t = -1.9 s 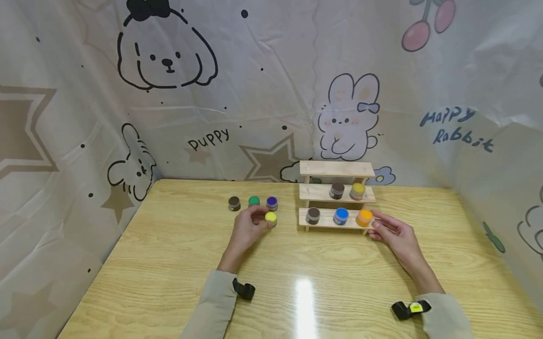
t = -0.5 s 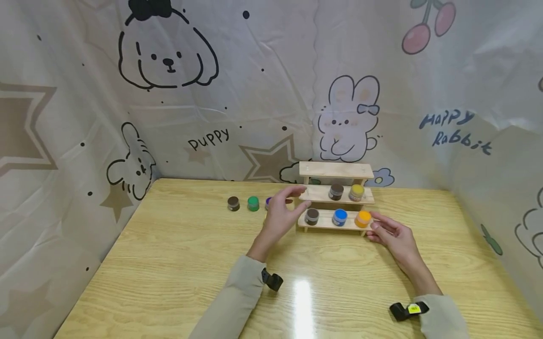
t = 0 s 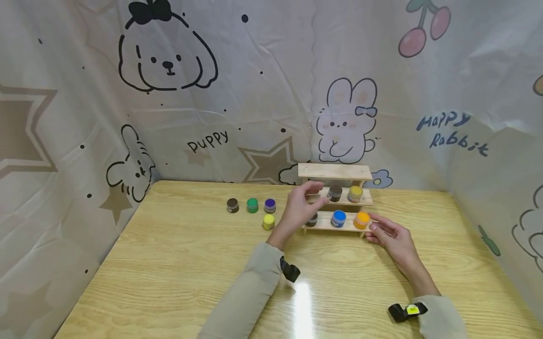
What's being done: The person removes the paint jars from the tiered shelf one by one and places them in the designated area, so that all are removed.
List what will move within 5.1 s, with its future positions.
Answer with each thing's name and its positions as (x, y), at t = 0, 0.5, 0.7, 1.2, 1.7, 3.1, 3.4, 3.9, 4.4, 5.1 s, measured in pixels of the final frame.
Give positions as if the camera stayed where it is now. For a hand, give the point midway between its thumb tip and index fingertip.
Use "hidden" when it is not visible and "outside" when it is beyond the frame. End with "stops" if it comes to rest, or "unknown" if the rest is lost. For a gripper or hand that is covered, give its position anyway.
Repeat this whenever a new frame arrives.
dark brown paint jar: (334, 193) (334, 192) (335, 192) (333, 192) (329, 195) (284, 205) (271, 208) (255, 213) (251, 218) (251, 221)
left hand: (324, 191) (332, 190) (333, 190) (331, 192) (327, 193) (284, 202) (271, 207) (255, 212) (250, 217) (251, 220)

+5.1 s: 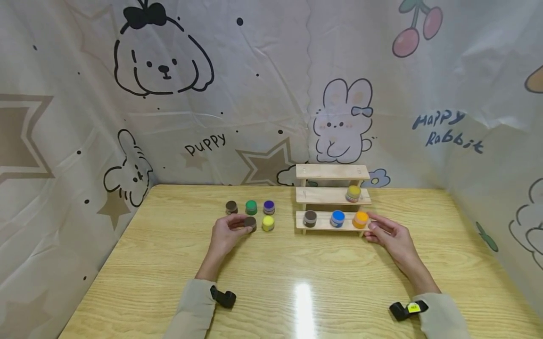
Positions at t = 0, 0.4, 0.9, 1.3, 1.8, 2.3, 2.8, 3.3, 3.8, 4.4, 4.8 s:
left hand: (250, 222) (249, 220) (252, 212) (266, 211) (290, 208) (320, 203) (340, 189) (349, 191) (350, 189) (350, 191) (344, 191)

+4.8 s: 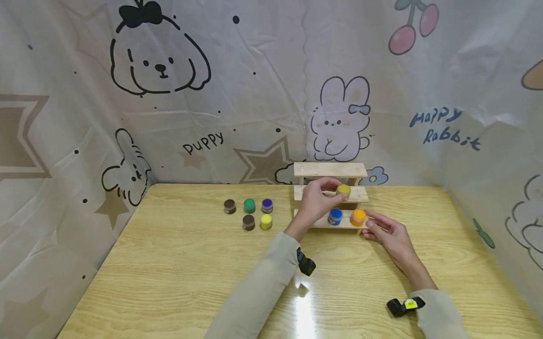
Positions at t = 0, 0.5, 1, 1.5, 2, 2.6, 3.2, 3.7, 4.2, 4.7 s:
ochre yellow paint jar: (343, 191) (330, 192) (313, 195) (287, 206) (261, 213) (235, 214) (229, 222) stops
left hand: (341, 190) (328, 191) (312, 194) (287, 204) (262, 212) (237, 213) (229, 220) (227, 222) (227, 219) (233, 210)

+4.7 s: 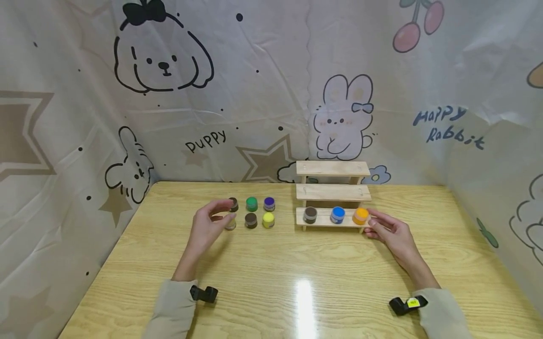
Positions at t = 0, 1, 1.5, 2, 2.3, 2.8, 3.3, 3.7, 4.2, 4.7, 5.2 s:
brown paint jar: (310, 215) (310, 215) (310, 215) (309, 215) (310, 215) (309, 215) (305, 219) (301, 223) (282, 236) (268, 238) (268, 239)
left hand: (235, 208) (277, 203) (301, 207) (309, 213) (309, 212) (309, 214) (306, 217) (301, 222) (281, 233) (267, 235) (267, 236)

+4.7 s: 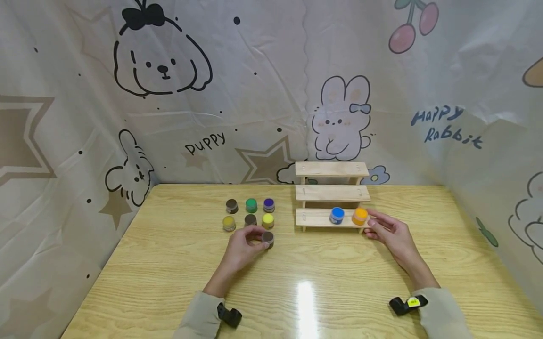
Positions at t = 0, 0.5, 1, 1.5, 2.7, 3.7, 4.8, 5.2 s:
blue paint jar: (337, 216) (337, 216) (337, 216) (337, 216) (337, 216) (336, 215) (295, 217) (276, 220)
left hand: (267, 236) (266, 237) (267, 232) (290, 231) (330, 214) (337, 212) (296, 215) (278, 217)

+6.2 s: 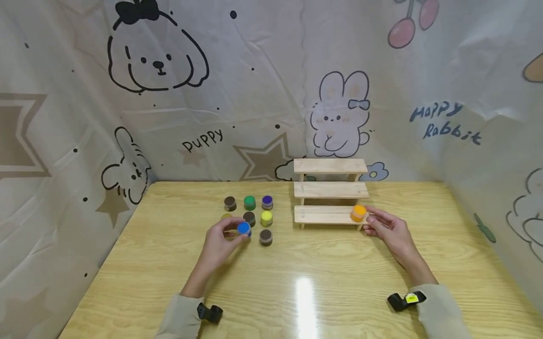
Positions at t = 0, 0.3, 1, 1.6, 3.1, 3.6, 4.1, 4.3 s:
left hand: (247, 227) (246, 231) (247, 233) (251, 226) (334, 214) (346, 209) (357, 209) (357, 209)

